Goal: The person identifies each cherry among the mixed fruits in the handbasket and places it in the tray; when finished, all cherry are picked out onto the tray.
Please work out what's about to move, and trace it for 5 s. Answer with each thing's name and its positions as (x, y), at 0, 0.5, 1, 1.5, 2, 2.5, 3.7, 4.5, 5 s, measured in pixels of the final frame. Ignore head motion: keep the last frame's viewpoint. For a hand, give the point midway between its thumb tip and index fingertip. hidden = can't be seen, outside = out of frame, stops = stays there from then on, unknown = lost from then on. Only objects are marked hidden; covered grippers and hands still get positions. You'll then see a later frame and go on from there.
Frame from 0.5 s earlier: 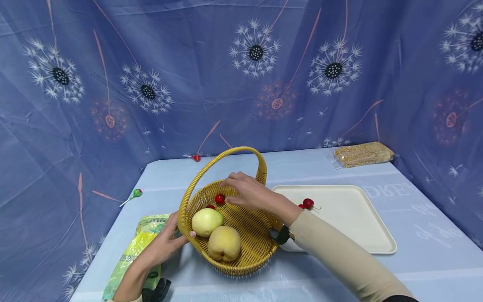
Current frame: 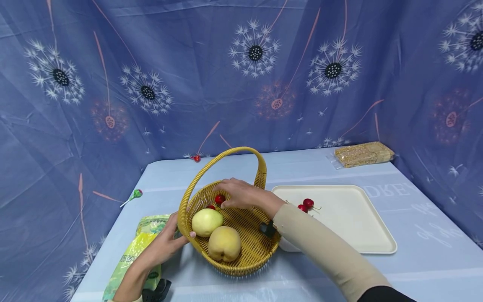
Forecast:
red cherry: (220, 199) (220, 199) (221, 203) (224, 207) (223, 209) (227, 203) (273, 202) (315, 215) (318, 216)
right hand: (216, 200) (217, 204) (215, 209) (223, 211) (223, 215) (225, 207) (273, 207) (318, 218) (320, 219)

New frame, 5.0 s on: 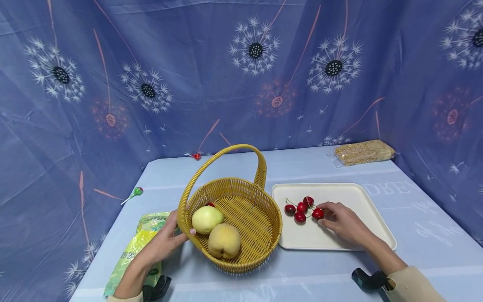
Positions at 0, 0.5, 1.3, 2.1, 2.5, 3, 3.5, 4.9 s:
red cherry: (210, 205) (210, 205) (210, 205) (210, 205) (210, 205) (210, 205) (210, 205) (220, 208)
right hand: (320, 217) (319, 216) (294, 207) (244, 197) (230, 196) (220, 193) (213, 199) (218, 211)

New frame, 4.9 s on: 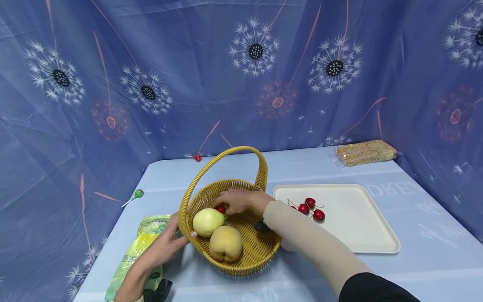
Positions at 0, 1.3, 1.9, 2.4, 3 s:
red cherry: (220, 210) (236, 195) (278, 189) (293, 192) (296, 198)
right hand: (218, 213) (233, 198) (277, 192) (293, 193) (295, 200)

